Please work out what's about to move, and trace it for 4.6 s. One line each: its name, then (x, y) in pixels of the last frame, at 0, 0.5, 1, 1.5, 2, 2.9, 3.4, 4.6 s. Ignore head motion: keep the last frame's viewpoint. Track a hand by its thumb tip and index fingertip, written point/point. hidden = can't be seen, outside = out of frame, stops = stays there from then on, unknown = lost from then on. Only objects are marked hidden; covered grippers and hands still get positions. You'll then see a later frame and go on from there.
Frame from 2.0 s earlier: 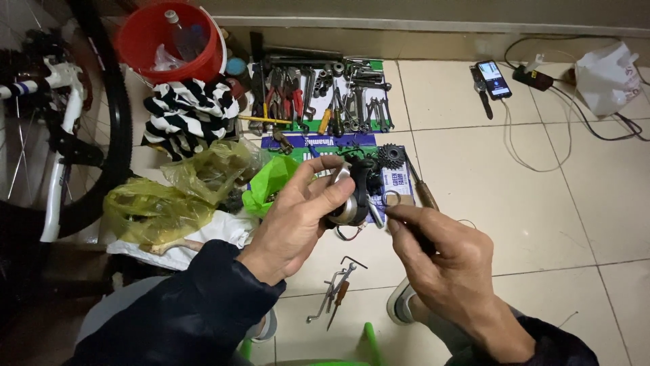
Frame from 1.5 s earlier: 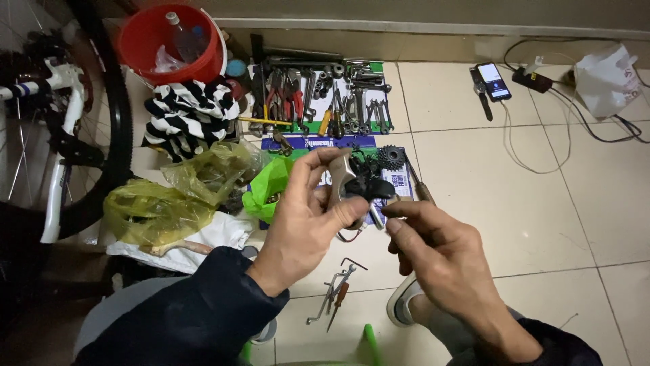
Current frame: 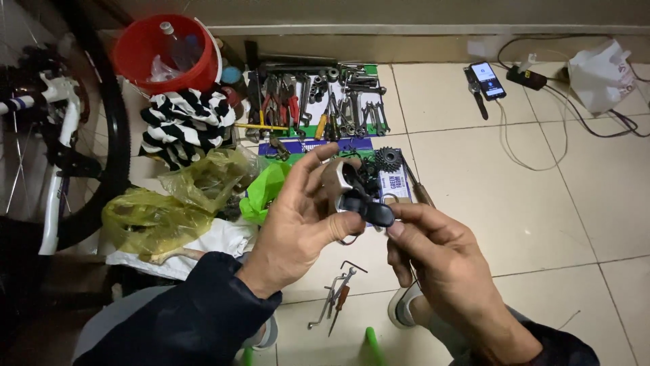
black and silver bicycle gear shifter: (353, 195) (349, 199) (346, 201) (351, 202) (358, 202) (351, 208) (355, 214) (354, 208)
left hand: (357, 224)/(338, 147) (335, 205)/(350, 170) (330, 199)/(347, 176) (340, 209)/(355, 173) (350, 225)/(351, 168) (350, 220)/(356, 190) (359, 231)/(350, 199) (354, 224)/(366, 186)
right hand: (397, 227)/(381, 213) (392, 239)/(382, 214) (386, 239)/(377, 217) (389, 241)/(379, 219) (394, 239)/(380, 217) (391, 238)/(375, 222) (369, 250)/(368, 214) (394, 238)/(379, 210)

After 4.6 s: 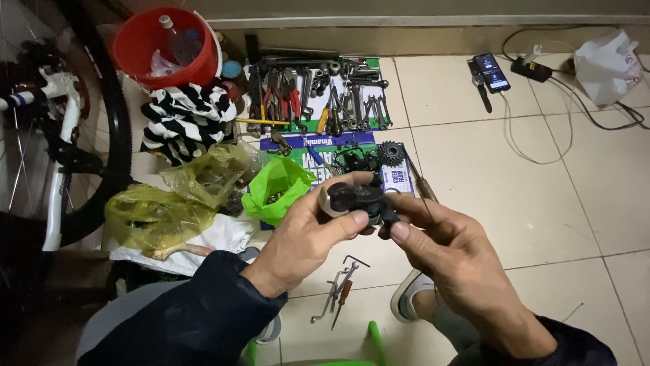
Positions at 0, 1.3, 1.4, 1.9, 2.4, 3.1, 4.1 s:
black and silver bicycle gear shifter: (357, 202) (367, 197) (368, 197) (371, 217) (372, 214) (347, 194) (357, 198)
thin metal shift cable: (427, 208) (458, 199) (460, 199) (444, 187) (436, 178) (398, 215) (383, 221)
left hand: (357, 218)/(369, 180) (361, 214)/(358, 216) (360, 211)/(368, 211) (349, 193)/(366, 225) (349, 192)/(363, 221) (327, 179)/(345, 202) (334, 185)/(350, 198)
right hand: (398, 232)/(383, 204) (417, 228)/(409, 201) (417, 225)/(411, 199) (415, 205)/(402, 192) (414, 187)/(406, 199) (408, 223)/(383, 202) (389, 234)/(379, 219)

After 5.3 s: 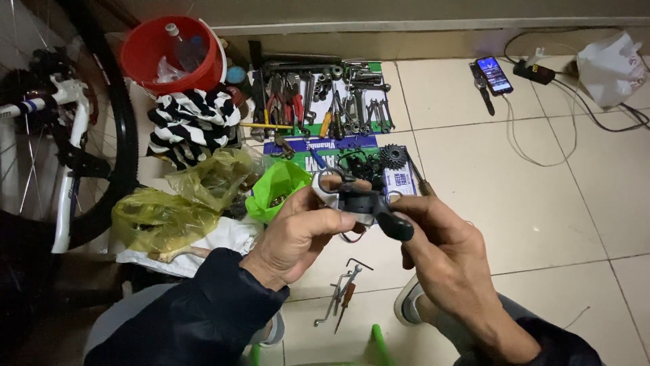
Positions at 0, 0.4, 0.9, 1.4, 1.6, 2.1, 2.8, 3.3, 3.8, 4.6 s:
black and silver bicycle gear shifter: (355, 202) (349, 208) (343, 206) (342, 203) (343, 204) (344, 199) (343, 193) (320, 161) (290, 110) (338, 144)
thin metal shift cable: hidden (379, 214) (381, 220) (384, 219) (385, 220) (380, 218) (381, 218) (389, 218) (425, 182) (374, 191)
left hand: (342, 222)/(351, 191) (343, 217)/(359, 197) (341, 219)/(353, 185) (351, 225)/(351, 177) (352, 229)/(353, 175) (351, 221)/(349, 173) (366, 221)/(343, 169) (346, 192)/(301, 131) (324, 148)/(268, 72) (358, 179)/(327, 112)
right hand: (396, 227)/(386, 210) (392, 227)/(377, 219) (387, 236)/(379, 223) (396, 228)/(380, 227) (395, 223)/(384, 228) (385, 232)/(381, 222) (387, 226)/(377, 229) (393, 241)/(388, 214) (436, 196)/(430, 187) (380, 205)/(378, 199)

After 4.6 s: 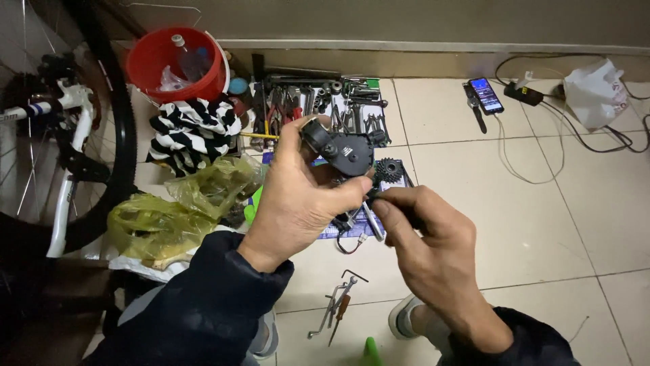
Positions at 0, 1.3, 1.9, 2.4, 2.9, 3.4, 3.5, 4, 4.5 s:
black and silver bicycle gear shifter: (341, 154) (354, 170) (348, 173) (352, 180) (353, 180) (346, 182) (343, 180) (329, 176) (332, 189)
thin metal shift cable: (373, 198) (387, 194) (385, 197) (385, 200) (384, 201) (383, 205) (383, 205) (382, 209) (374, 212)
left hand: (359, 186)/(332, 125) (360, 187)/(338, 150) (346, 190)/(336, 153) (330, 176)/(344, 156) (334, 177)/(345, 155) (334, 177)/(347, 133) (332, 173)/(345, 130) (328, 161)/(344, 158) (332, 154)/(348, 164)
right hand: (379, 211)/(377, 206) (389, 206)/(386, 196) (392, 212)/(386, 201) (389, 215)/(384, 205) (388, 215)/(383, 204) (388, 219)/(387, 210) (389, 222)/(386, 211) (387, 227)/(384, 214) (379, 226)/(378, 217)

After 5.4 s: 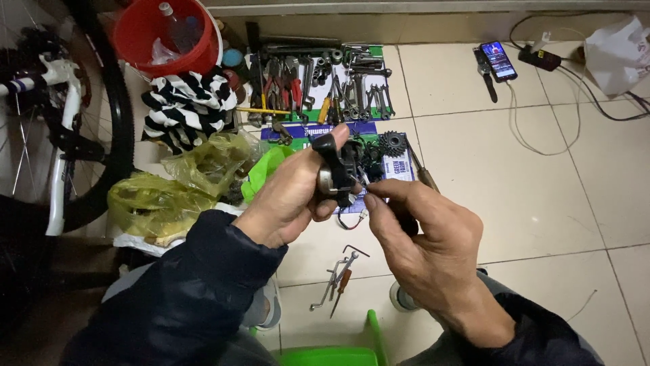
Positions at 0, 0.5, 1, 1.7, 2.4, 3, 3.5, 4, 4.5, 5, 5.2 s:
black and silver bicycle gear shifter: (334, 170) (343, 168) (342, 164) (348, 162) (350, 161) (353, 154) (352, 156) (352, 157) (353, 153) (361, 151) (365, 151)
thin metal shift cable: (366, 190) (369, 186) (373, 186) (378, 181) (380, 181) (384, 178) (381, 181) (383, 176) (382, 176) (383, 190) (395, 191)
left hand: (337, 133)/(347, 166) (339, 138)/(346, 140) (337, 149)/(330, 116) (339, 153)/(328, 102) (337, 151)/(335, 113) (341, 145)/(347, 138) (344, 147)/(342, 132) (350, 172)/(352, 131) (362, 184)/(356, 125) (364, 182)/(365, 144) (372, 184)/(367, 144)
right hand: (371, 205)/(368, 193) (374, 199)/(372, 190) (379, 198)/(375, 190) (384, 196)/(377, 186) (385, 196)/(379, 185) (388, 192)/(385, 183) (384, 195)/(384, 181) (392, 185)/(383, 182) (391, 183)/(383, 182) (387, 195)/(379, 186) (402, 198)/(386, 187)

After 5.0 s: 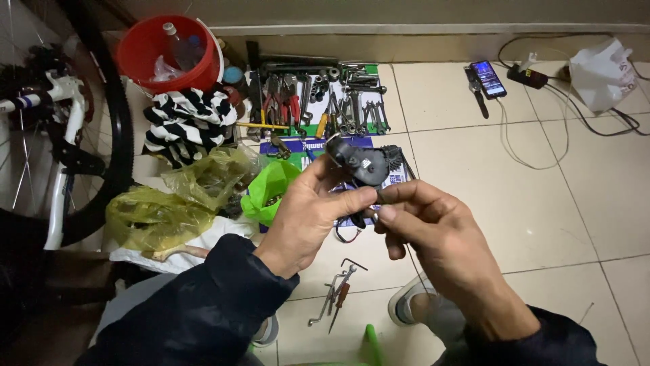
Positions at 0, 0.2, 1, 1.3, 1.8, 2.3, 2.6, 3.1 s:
black and silver bicycle gear shifter: (361, 168) (365, 168) (363, 185) (366, 186) (373, 191) (375, 192) (373, 190) (370, 205)
thin metal shift cable: (381, 205) (392, 206) (397, 206) (393, 211) (392, 209) (394, 210) (403, 188) hidden
left hand: (363, 197)/(364, 161) (371, 200)/(366, 161) (366, 192)/(353, 160) (368, 191)/(356, 160) (373, 192)/(370, 165) (373, 192)/(379, 175) (373, 193)/(372, 170) (379, 208)/(377, 177)
right hand: (386, 211)/(377, 202) (400, 214)/(383, 202) (407, 219)/(403, 215) (401, 220)/(395, 215) (397, 220)/(390, 214) (396, 222)/(394, 202) (408, 205)/(409, 182) (381, 200)/(380, 177)

